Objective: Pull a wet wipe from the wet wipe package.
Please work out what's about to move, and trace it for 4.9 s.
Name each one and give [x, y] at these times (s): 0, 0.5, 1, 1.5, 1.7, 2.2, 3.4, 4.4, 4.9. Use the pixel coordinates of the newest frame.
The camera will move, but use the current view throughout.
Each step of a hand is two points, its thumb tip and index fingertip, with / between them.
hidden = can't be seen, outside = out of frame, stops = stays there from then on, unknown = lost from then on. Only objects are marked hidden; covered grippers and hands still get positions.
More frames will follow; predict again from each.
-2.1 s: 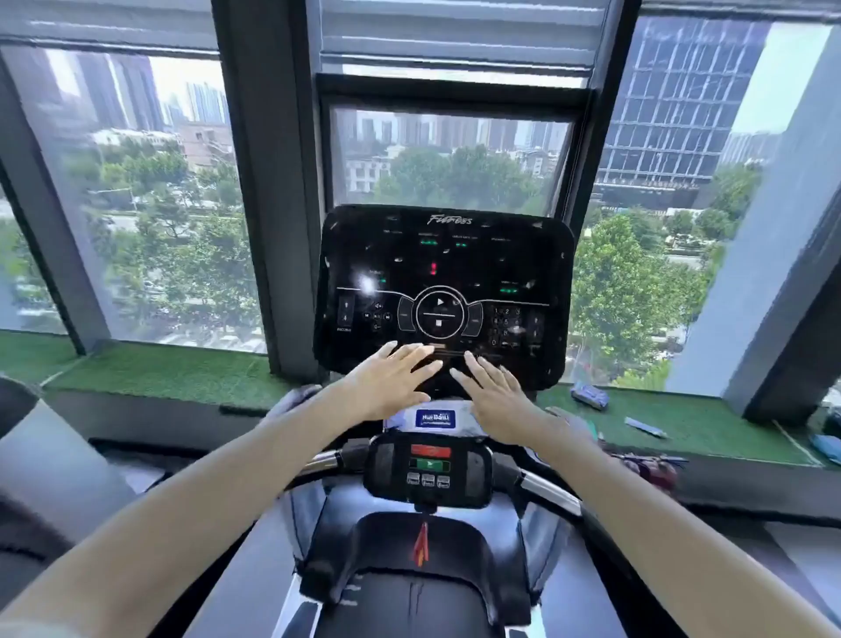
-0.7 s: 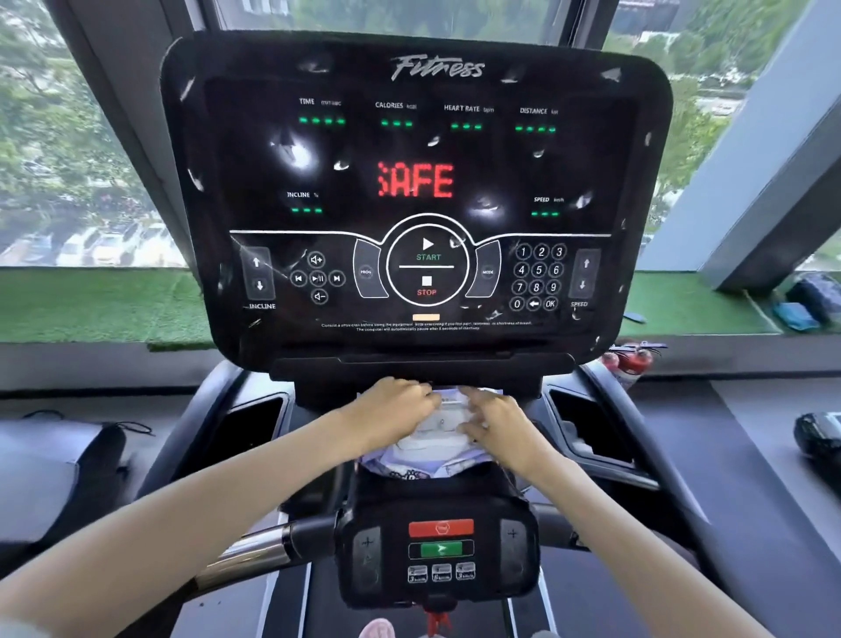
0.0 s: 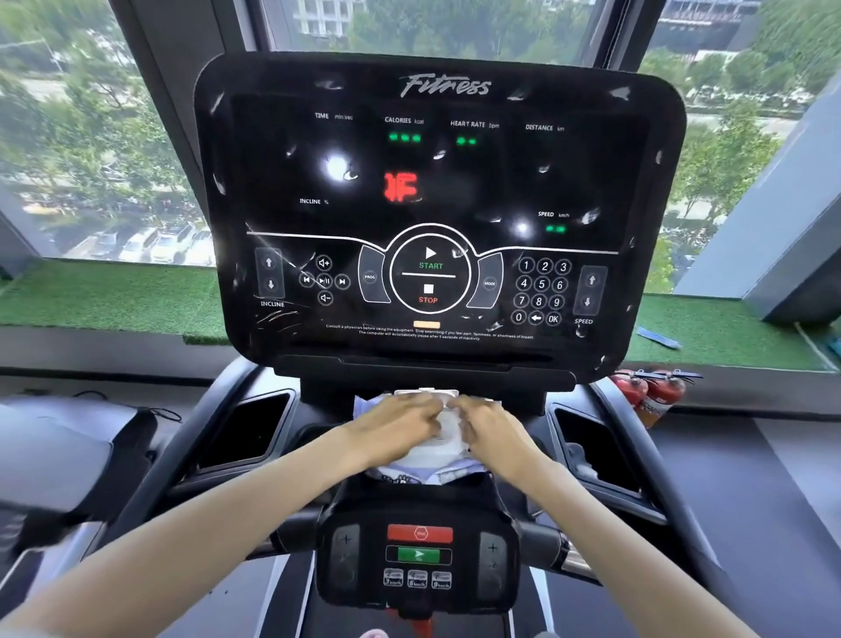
white wet wipe: hidden hidden hidden hidden hidden hidden [411, 411] [417, 392] [312, 379]
left hand: [429, 429]/[428, 427] [401, 440]/[394, 443] [404, 433]/[406, 433] [409, 432]/[408, 427] [405, 431]/[413, 426] [404, 425]/[406, 419] [409, 427]/[408, 425] [412, 361]/[399, 394] [307, 315]/[318, 328]
right hand: [471, 423]/[447, 400] [434, 427]/[422, 423] [436, 417]/[427, 415] [417, 418]/[411, 413] [422, 419]/[418, 411] [429, 410]/[422, 400] [420, 423]/[413, 415] [432, 420]/[436, 420] [425, 414]/[424, 394]

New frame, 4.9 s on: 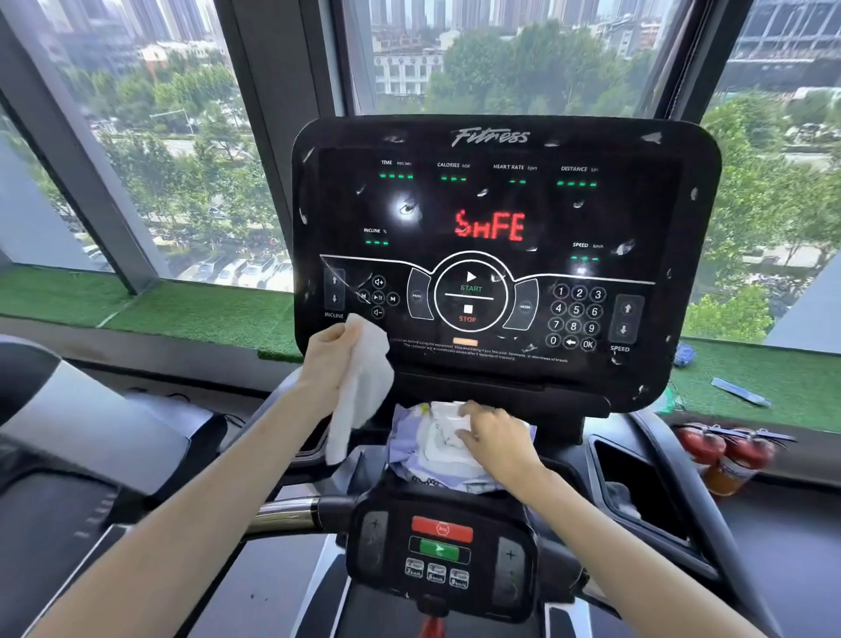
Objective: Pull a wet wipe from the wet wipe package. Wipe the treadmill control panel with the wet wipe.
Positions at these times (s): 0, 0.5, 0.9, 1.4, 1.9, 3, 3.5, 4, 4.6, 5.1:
white wet wipe: [360, 379] [418, 468] [442, 464] [414, 460] [422, 474] [458, 403] [456, 392] [429, 353] [373, 298] [350, 293]
left hand: [361, 324]/[369, 336] [456, 436]/[440, 421] [442, 423]/[440, 421] [442, 434]/[448, 434] [451, 448]/[477, 455] [443, 369]/[447, 337] [415, 347]/[446, 364] [377, 348]/[396, 346] [354, 291]/[359, 292] [325, 280]/[342, 276]
right hand: [459, 425]/[460, 408] [473, 430]/[457, 425] [478, 437]/[474, 439] [445, 436]/[454, 440] [510, 443]/[484, 424] [465, 378]/[456, 376] [471, 346]/[456, 350] [462, 327]/[449, 326] [425, 240]/[366, 271] [369, 295]/[355, 282]

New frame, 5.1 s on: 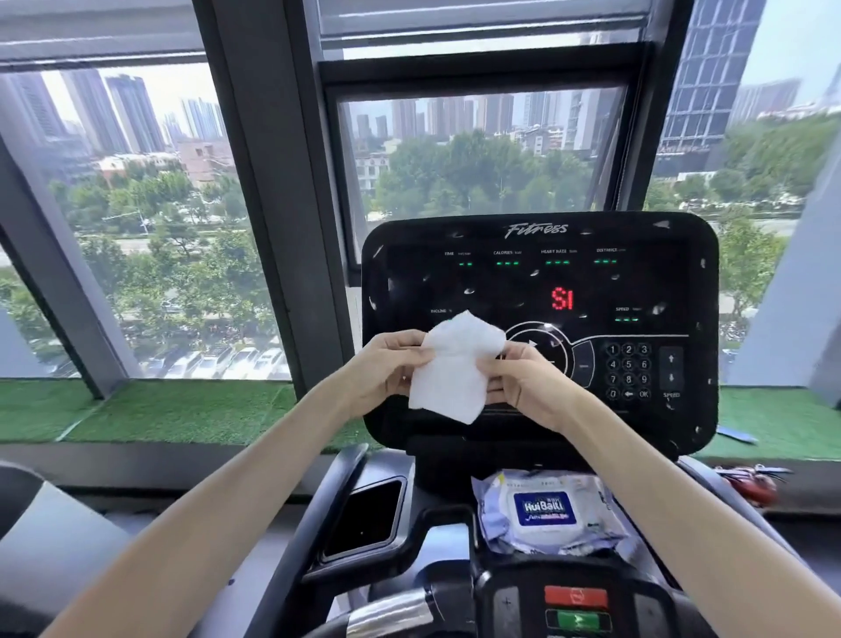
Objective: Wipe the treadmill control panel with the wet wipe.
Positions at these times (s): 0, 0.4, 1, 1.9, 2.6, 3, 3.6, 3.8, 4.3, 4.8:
white wet wipe: [456, 367] [455, 376] [442, 371] [415, 356] [382, 239] [393, 254] [382, 239] [393, 278] [383, 273] [377, 284]
left hand: [431, 357]/[447, 352] [422, 356]/[438, 355] [421, 359]/[418, 333] [416, 349]/[421, 340] [376, 251]/[387, 243] [386, 254]/[394, 254] [378, 244]/[384, 242] [385, 277]/[391, 275] [375, 275]/[381, 273] [367, 290]/[375, 287]
right hand: [475, 367]/[458, 357] [477, 364]/[455, 355] [456, 363]/[455, 368] [425, 334]/[420, 318] [427, 360]/[409, 311] [408, 335]/[394, 284] [419, 332]/[398, 288] [423, 336]/[404, 290] [416, 325]/[398, 285] [416, 327]/[397, 288]

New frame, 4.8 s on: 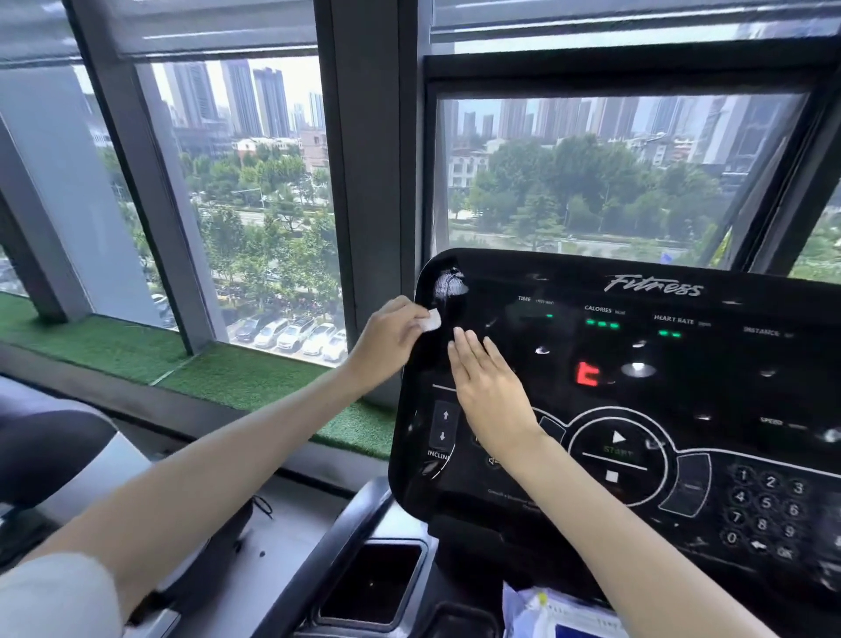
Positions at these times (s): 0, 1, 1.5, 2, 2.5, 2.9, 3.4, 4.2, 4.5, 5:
white wet wipe: [430, 320] [431, 357] [430, 337] [435, 393] [435, 425] [430, 416] [419, 396] [408, 449] [405, 469] [430, 485]
left hand: [417, 325]/[427, 322] [420, 361]/[429, 359] [419, 338]/[427, 339] [420, 392]/[431, 393] [421, 423]/[430, 426] [414, 419]/[425, 418] [406, 399]/[415, 400] [402, 461]/[410, 456] [401, 483]/[408, 476] [416, 495]/[427, 491]
right hand: [466, 382]/[451, 332] [481, 400]/[464, 345] [485, 453]/[463, 385] [492, 439]/[473, 383] [489, 430]/[472, 379] [491, 430]/[469, 378] [487, 519]/[470, 457] [495, 535]/[472, 462] stops

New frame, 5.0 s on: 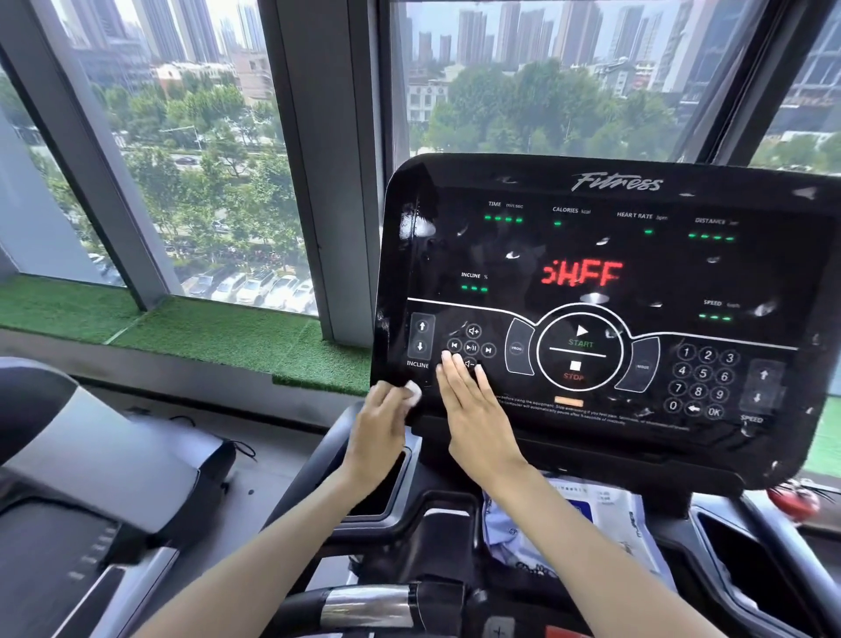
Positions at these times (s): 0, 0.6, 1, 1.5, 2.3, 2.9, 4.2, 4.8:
white wet wipe: [411, 392] [392, 299] [386, 247] [451, 156] [457, 156] [479, 153] [563, 146] [599, 153]
left hand: [398, 402]/[409, 397] [387, 297]/[391, 296] [384, 258]/[384, 247] [447, 164]/[461, 142] [460, 152]/[470, 169] [481, 153]/[489, 149] [571, 156]/[583, 135] [607, 167]/[619, 137]
right hand: [472, 432]/[447, 370] [468, 403]/[449, 351] [500, 353]/[490, 287] [557, 279]/[553, 204] [581, 296]/[565, 229] [578, 304]/[562, 234] [689, 283]/[678, 204] [684, 285]/[671, 209]

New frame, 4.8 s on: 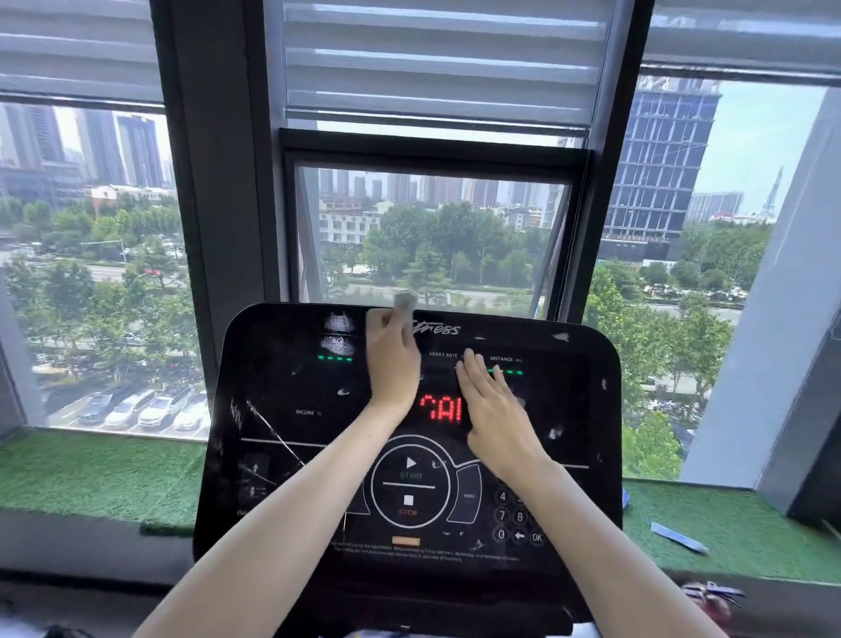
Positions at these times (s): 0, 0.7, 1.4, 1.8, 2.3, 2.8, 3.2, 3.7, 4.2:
white wet wipe: [403, 306] [459, 312] [482, 311] [453, 309] [532, 321] [484, 302] [547, 319] [521, 299] [593, 326]
left hand: [410, 317]/[418, 295] [456, 319]/[468, 305] [481, 317]/[485, 313] [460, 310]/[458, 309] [534, 325]/[537, 321] [490, 308]/[495, 304] [547, 324]/[553, 317] [526, 307]/[526, 300] [592, 330]/[593, 328]
right hand: [485, 416]/[462, 352] [496, 412]/[467, 348] [555, 423]/[542, 356] [554, 426]/[543, 360] [558, 434]/[541, 367] [559, 443]/[539, 374] [562, 424]/[545, 359] [620, 477]/[595, 406] [618, 478]/[593, 407]

